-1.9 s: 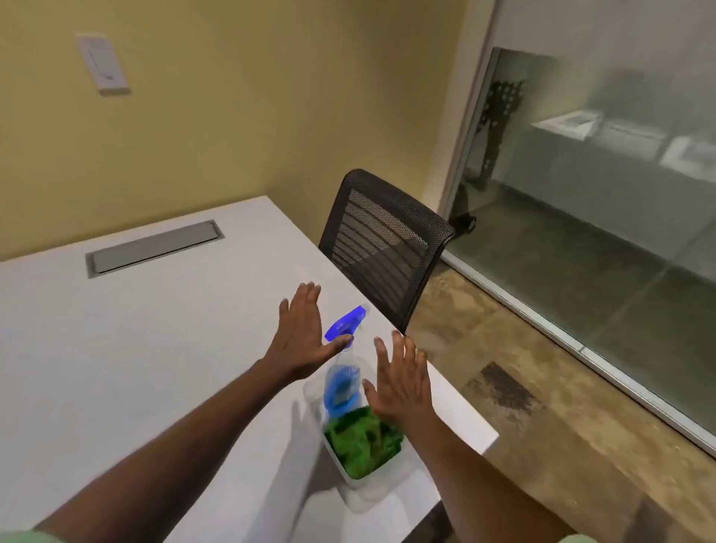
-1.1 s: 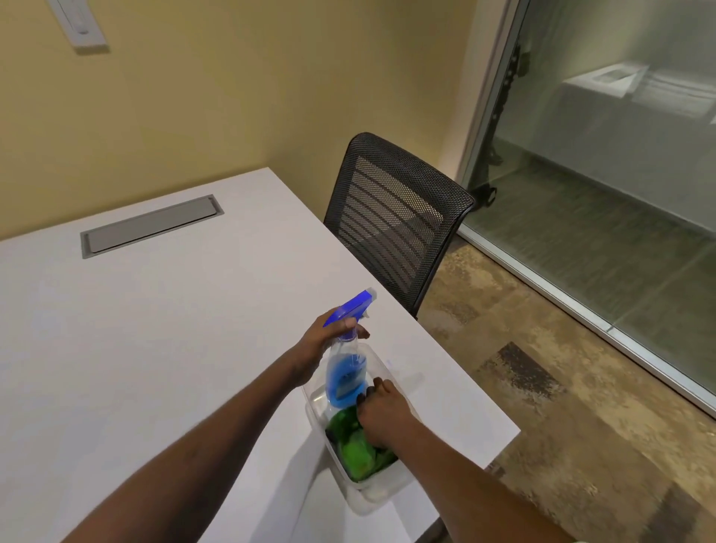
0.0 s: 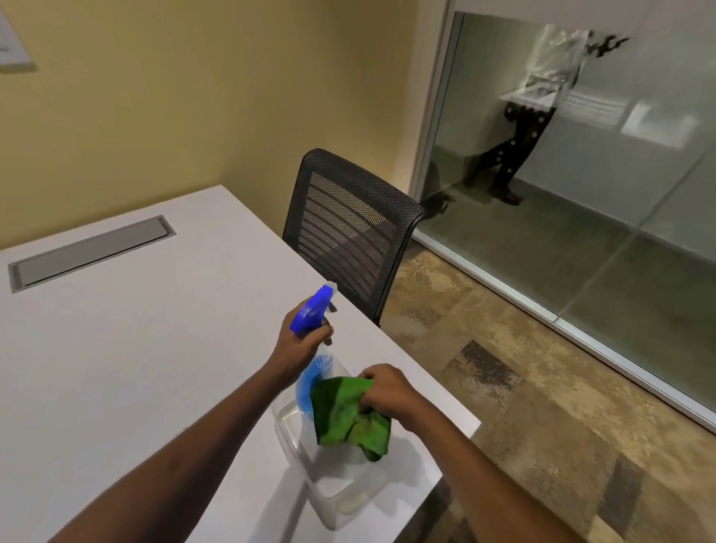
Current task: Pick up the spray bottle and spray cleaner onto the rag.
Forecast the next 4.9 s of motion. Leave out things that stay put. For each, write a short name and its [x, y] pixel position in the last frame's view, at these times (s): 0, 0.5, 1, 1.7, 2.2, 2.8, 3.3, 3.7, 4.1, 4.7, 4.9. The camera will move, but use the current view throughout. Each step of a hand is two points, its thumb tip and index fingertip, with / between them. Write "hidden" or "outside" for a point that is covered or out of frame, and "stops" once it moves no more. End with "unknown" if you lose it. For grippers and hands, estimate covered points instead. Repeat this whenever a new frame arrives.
blue spray bottle: [313, 358] [295, 380] [317, 417] [305, 437] [300, 446] [305, 437] [307, 431] [326, 417] [328, 388] [323, 386] [322, 386]
green and gray rag: [349, 415] [400, 336] [432, 323] [437, 344] [437, 342] [441, 340] [440, 342] [439, 340] [437, 346] [413, 341] [414, 341]
left hand: [331, 329]/[334, 314] [324, 340]/[336, 313] [359, 368]/[377, 346] [380, 383]/[377, 371] [378, 394]/[375, 386] [389, 387]/[386, 380] [390, 376]/[385, 369] [384, 375]/[391, 353] [359, 371]/[371, 345] [343, 369]/[352, 340] [343, 366]/[340, 339]
right hand: [361, 408]/[354, 393] [407, 341]/[413, 330] [426, 329]/[428, 313] [435, 367]/[431, 321] [434, 365]/[432, 319] [436, 364]/[433, 316] [437, 365]/[433, 319] [437, 364]/[432, 317] [442, 366]/[436, 328] [420, 364]/[416, 328] [419, 363]/[416, 329]

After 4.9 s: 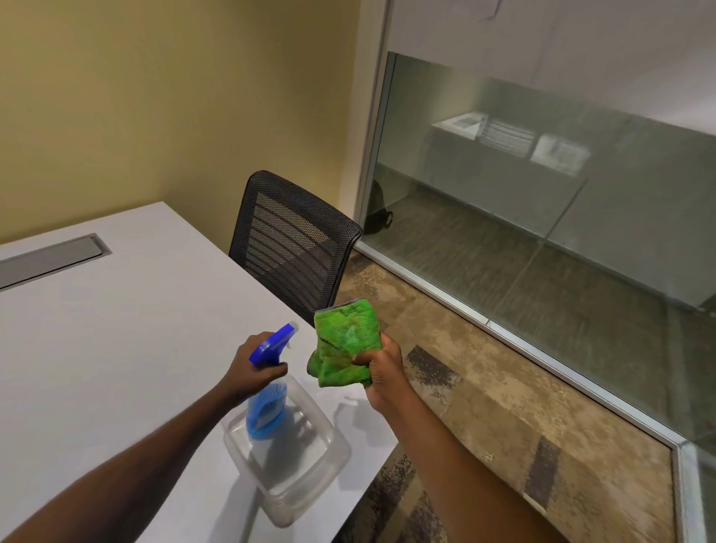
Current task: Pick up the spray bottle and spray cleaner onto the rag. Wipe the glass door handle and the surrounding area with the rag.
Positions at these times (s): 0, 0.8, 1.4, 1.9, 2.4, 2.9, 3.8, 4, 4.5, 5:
green and gray rag: [346, 344] [351, 339] [462, 326] outside hidden hidden hidden hidden hidden hidden
left hand: [287, 372]/[284, 349] [276, 363]/[260, 317] [394, 316]/[382, 278] outside unknown
right hand: [354, 364]/[351, 335] [350, 349]/[358, 328] [461, 342]/[468, 321] outside unknown

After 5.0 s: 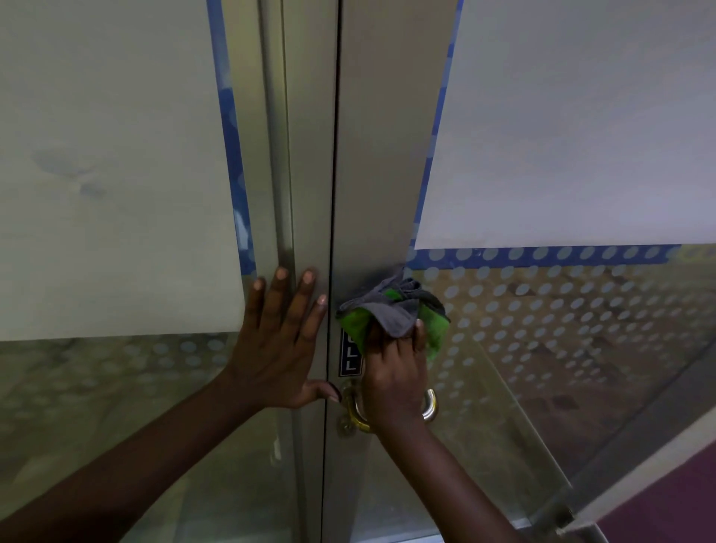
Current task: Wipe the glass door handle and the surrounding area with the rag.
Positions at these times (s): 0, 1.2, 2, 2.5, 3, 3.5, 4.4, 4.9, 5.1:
green and gray rag: [394, 316] [374, 362] [367, 406] [368, 403] [377, 413] [412, 416] [435, 408] [477, 397] [464, 471]
right hand: [379, 345]/[383, 313] [384, 406]/[372, 368] [350, 439]/[352, 434] [344, 431]/[343, 410] [357, 444]/[349, 418] [409, 447]/[396, 436] [459, 418]/[440, 417] [495, 432]/[471, 406] [458, 442]/[455, 452]

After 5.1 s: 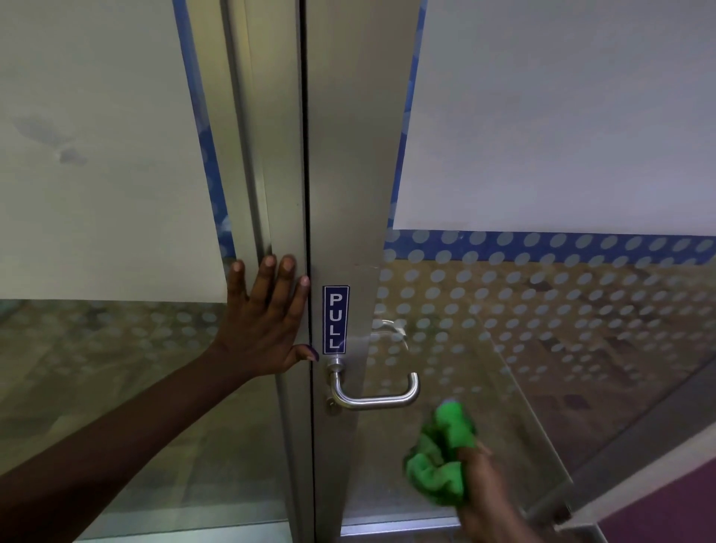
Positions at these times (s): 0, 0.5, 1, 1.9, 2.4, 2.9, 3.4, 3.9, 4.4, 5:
green and gray rag: [440, 453] [318, 433] [321, 415] [394, 433] [403, 415] [409, 417] [426, 376] [348, 414] [378, 344] [343, 378]
right hand: [437, 425]/[432, 435] [325, 438]/[307, 411] [341, 399]/[317, 383] [410, 435]/[386, 403] [418, 411]/[398, 380] [425, 403]/[408, 386] [425, 400]/[434, 367] [327, 449]/[337, 407] [393, 381]/[389, 342] [355, 394]/[348, 369]

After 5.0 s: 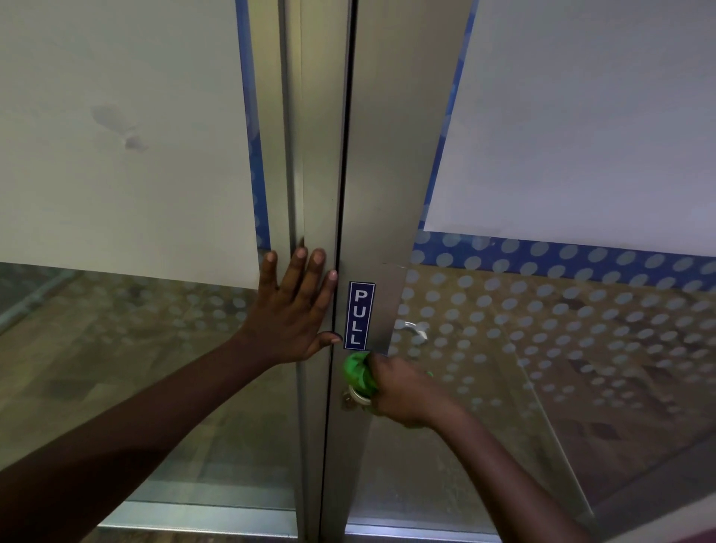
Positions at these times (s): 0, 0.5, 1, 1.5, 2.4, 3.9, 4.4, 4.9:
green and gray rag: [361, 374] [394, 381] [359, 379] [394, 397] [451, 421] [384, 439] [279, 463] outside
left hand: [344, 327]/[333, 261] [343, 328]/[334, 262] [342, 328]/[332, 262] [344, 328]/[333, 260] [345, 327]/[334, 261] [327, 330]/[295, 266] [217, 383]/[170, 308] outside
right hand: [372, 391]/[367, 366] [411, 382]/[398, 358] [357, 397]/[350, 369] [390, 432]/[378, 413] [459, 435]/[451, 415] [397, 412]/[365, 411] [313, 414]/[270, 423] outside

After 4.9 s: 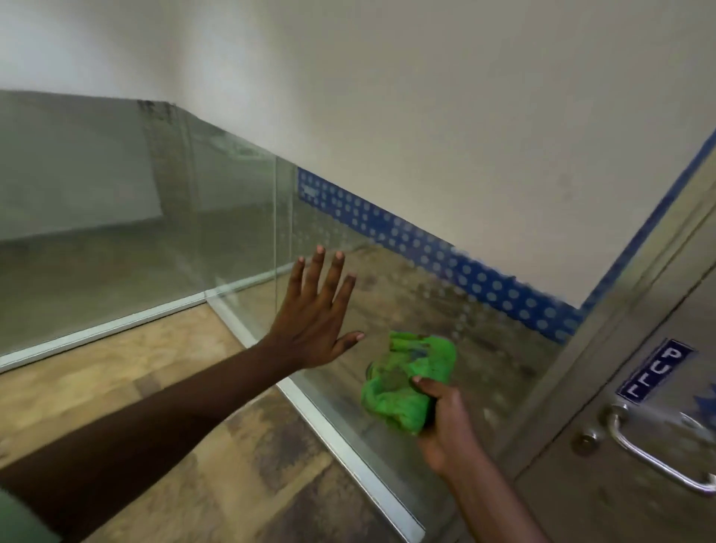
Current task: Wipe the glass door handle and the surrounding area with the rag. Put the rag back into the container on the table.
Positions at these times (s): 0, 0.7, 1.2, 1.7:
green and gray rag: [408, 380] outside outside outside
left hand: [366, 325]/[348, 269] outside unknown
right hand: [406, 385]/[398, 367] outside outside outside

